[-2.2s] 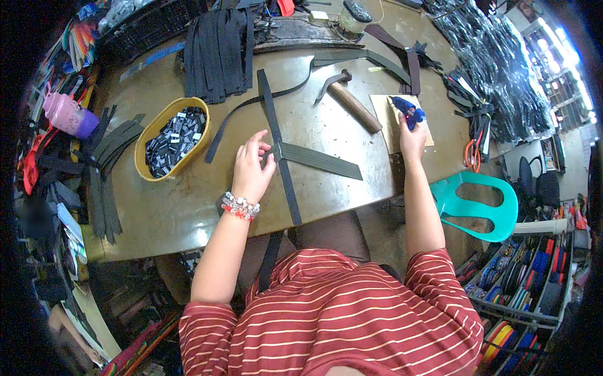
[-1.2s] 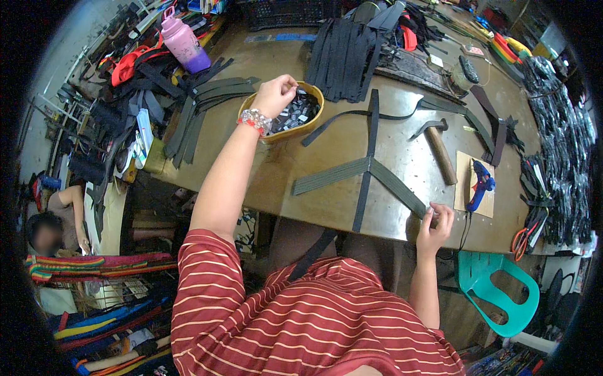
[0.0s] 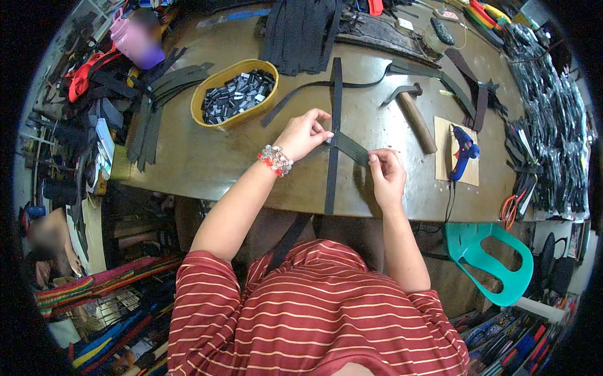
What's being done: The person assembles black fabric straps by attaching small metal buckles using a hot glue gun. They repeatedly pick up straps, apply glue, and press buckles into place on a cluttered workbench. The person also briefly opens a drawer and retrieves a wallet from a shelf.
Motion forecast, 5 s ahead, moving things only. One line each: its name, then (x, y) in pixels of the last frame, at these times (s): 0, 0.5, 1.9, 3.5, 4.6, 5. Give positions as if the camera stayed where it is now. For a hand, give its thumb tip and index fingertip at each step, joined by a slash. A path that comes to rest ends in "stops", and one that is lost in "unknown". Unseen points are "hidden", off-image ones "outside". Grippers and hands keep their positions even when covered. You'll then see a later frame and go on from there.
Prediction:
wooden-handled hammer: (414, 118) (414, 118) (414, 118) (414, 118) (414, 118) (410, 151)
joined olive and black strap piece: (335, 140) (335, 139) (339, 143) (323, 146) (341, 137) (337, 148)
left hand: (330, 136)/(326, 120) (334, 187)/(335, 167) (323, 168)/(335, 156) (301, 145)/(315, 146) (337, 141)/(334, 128) (326, 141)/(336, 132)
right hand: (372, 155)/(370, 154) (368, 158)/(367, 152) (350, 146)/(343, 137) (500, 366)/(526, 365) (342, 99)/(354, 98) (405, 155)/(409, 136)

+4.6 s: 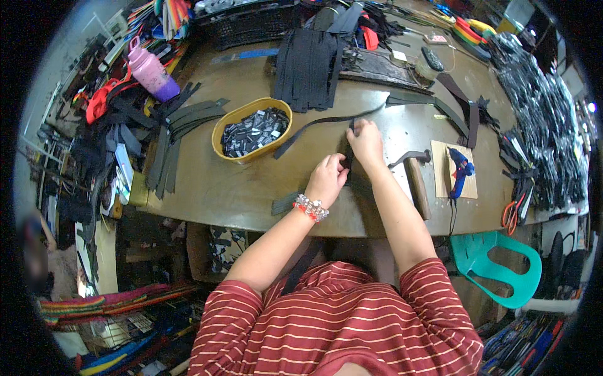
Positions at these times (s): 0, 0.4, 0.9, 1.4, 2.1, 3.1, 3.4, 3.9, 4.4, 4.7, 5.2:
blue hot glue gun: (460, 170) (460, 170) (460, 170) (460, 170) (460, 170) (460, 170) (460, 170) (460, 170) (460, 170) (460, 170) (469, 142)
wooden-handled hammer: (416, 183) (412, 175) (410, 147) stops
small black-and-white label: hidden hidden hidden hidden (260, 113) (326, 179) (355, 205) (360, 205) (360, 217) (356, 220) (331, 168)
left hand: (345, 171)/(342, 160) (336, 172)/(345, 163) (336, 172)/(343, 167) (344, 190)/(342, 186) (258, 117)/(252, 115) (316, 181)/(310, 174) (346, 213)/(342, 195) (354, 218)/(357, 208) (351, 222)/(353, 210) (344, 218)/(347, 211) (321, 167)/(324, 165)
right hand: (348, 132)/(359, 131) (407, 179)/(410, 161) (355, 183)/(353, 172) (358, 189)/(350, 172) (356, 187)/(355, 173) (349, 199)/(344, 191) (366, 205)/(364, 191) (364, 222)/(364, 208) (362, 223)/(361, 214) (366, 221)/(365, 211) (458, 151)/(470, 152)

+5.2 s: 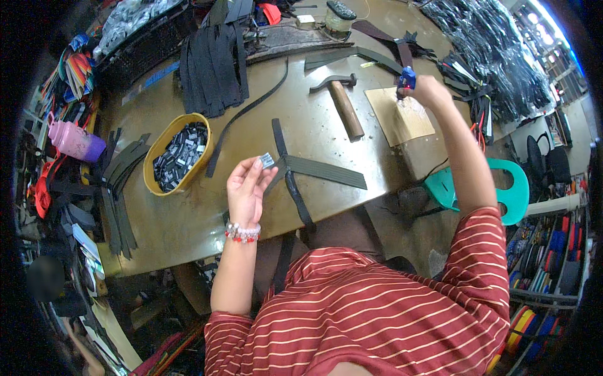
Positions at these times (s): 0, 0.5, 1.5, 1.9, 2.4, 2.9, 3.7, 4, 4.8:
blue hot glue gun: (407, 80) (321, 157) (406, 112) stops
wooden-handled hammer: (344, 107) (344, 107) (344, 107) (344, 107) (344, 107) (344, 107) (338, 135) (325, 170) (355, 116)
joined olive and black strap piece: (285, 163) (285, 163) (285, 163) (285, 167) (286, 166) (284, 167) (302, 173) (300, 173) (99, 173)
small black-and-white label: (267, 161) (269, 160) (317, 199) (291, 164) (291, 163) (292, 164) (308, 173) (308, 173) hidden
left hand: (257, 164)/(259, 161) (262, 165)/(264, 160) (308, 195)/(308, 192) (282, 177)/(280, 170) (278, 177)/(281, 166) (279, 151)/(280, 150) (333, 216)/(319, 181) (332, 214)/(317, 186) (89, 185)/(92, 181)
right hand: (399, 93)/(412, 89) (323, 173)/(336, 154) (327, 191)/(331, 183) (294, 165)/(299, 164) (300, 166)/(298, 162) (305, 183)/(299, 176) (342, 152)/(329, 123) (331, 193)/(324, 166) (360, 127)/(366, 108)

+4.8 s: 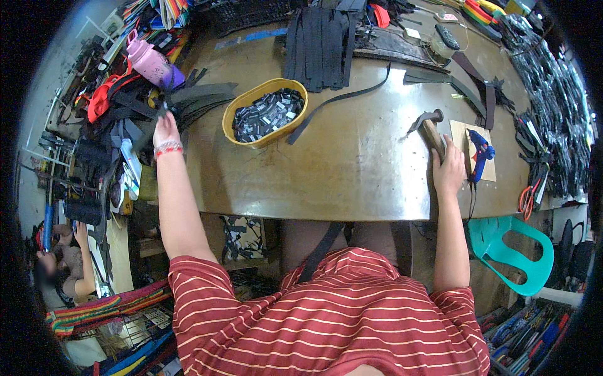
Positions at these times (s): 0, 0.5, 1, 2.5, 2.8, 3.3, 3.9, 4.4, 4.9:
blue hot glue gun: (481, 152) (481, 152) (481, 152) (426, 123) (393, 152) (483, 126) (480, 137) (478, 147) (478, 147)
long narrow black strap: (339, 98) (347, 93) (369, 167) (362, 147) stops
olive V-shaped strap: hidden hidden hidden hidden hidden hidden (452, 84) (387, 139) (362, 150)
left hand: (156, 108)/(160, 107) (299, 140)/(297, 130) (373, 171)/(377, 174) (364, 176)/(363, 140) (367, 177)/(361, 127) (363, 177)/(358, 127) (353, 159)/(334, 112) (352, 143)/(346, 110) (346, 154)/(342, 152)
right hand: (436, 151)/(446, 136) (436, 150)/(445, 139) (384, 247)/(376, 236) (427, 142)/(439, 139) (393, 167)/(406, 155) (468, 135)/(472, 137) (459, 86)/(463, 87) (406, 144)/(407, 139) (374, 159)/(373, 150)

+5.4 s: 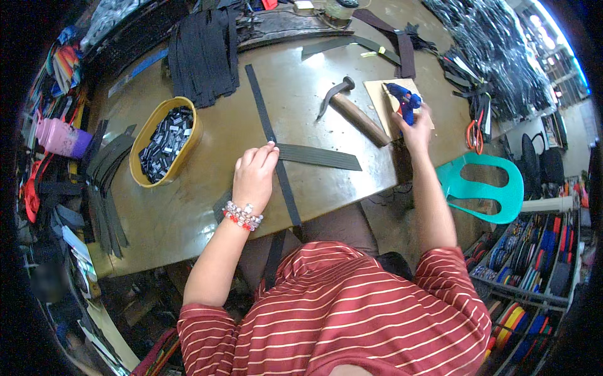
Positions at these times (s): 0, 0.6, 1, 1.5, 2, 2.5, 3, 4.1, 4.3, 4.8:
blue hot glue gun: (404, 101) (308, 143) (295, 133) (407, 97) (405, 103) stops
small black-and-white label: hidden hidden hidden hidden (159, 132) (180, 134) (249, 188) (285, 149) (289, 152) (284, 151)
small black-and-white label: hidden hidden hidden hidden hidden (208, 121) hidden (226, 146) stops
left hand: (269, 164)/(276, 150) (268, 157)/(263, 138) (268, 158)/(264, 138) (168, 129)/(166, 127) (160, 136)/(162, 129) (174, 142)/(168, 130) (233, 177)/(224, 159) (288, 209)/(292, 193) (273, 158)/(275, 151) (277, 132)/(265, 132)
right hand: (404, 109)/(421, 105) (311, 159)/(324, 139) (310, 141)/(314, 127) (403, 111)/(421, 107) (349, 147)/(348, 137) (216, 132)/(215, 120) (240, 174)/(242, 168) (302, 160)/(291, 153) (304, 166)/(291, 156) (304, 167)/(290, 158)

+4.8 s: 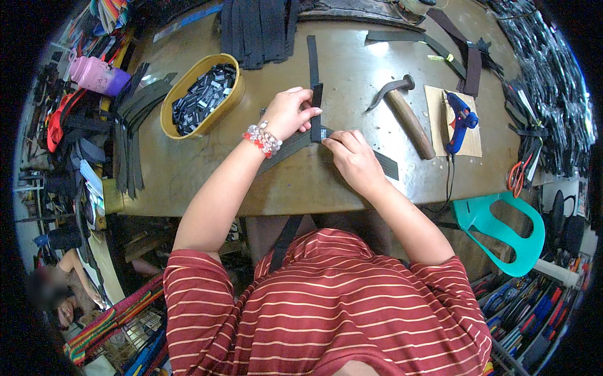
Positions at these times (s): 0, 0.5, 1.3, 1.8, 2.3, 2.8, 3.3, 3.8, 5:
wooden-handled hammer: (408, 119) (396, 102) (361, 144) (401, 102) (414, 119) stops
long narrow black strap: (316, 113) (331, 93) (331, 93) (291, 87) (302, 74) (315, 74) (315, 137) (319, 128) (314, 135)
olive V-shaped strap: (317, 134) (329, 134) (339, 153) (282, 110) (282, 140) (317, 132) (318, 135) (323, 149) (318, 144)
left hand: (322, 112)/(310, 109) (336, 147)/(321, 110) (351, 208)/(349, 171) (260, 116)/(267, 123) (313, 159)/(312, 140) (316, 128)/(311, 119) (304, 132)/(313, 122) (311, 176)/(319, 173) (285, 140)/(310, 135)
right hand: (340, 155)/(329, 142) (380, 108)/(389, 88) (372, 162)/(376, 130) (401, 125)/(407, 106) (297, 103)/(316, 94) (312, 86)/(326, 78) (335, 142)/(330, 131) (334, 147)/(322, 129) (334, 157)/(334, 154)

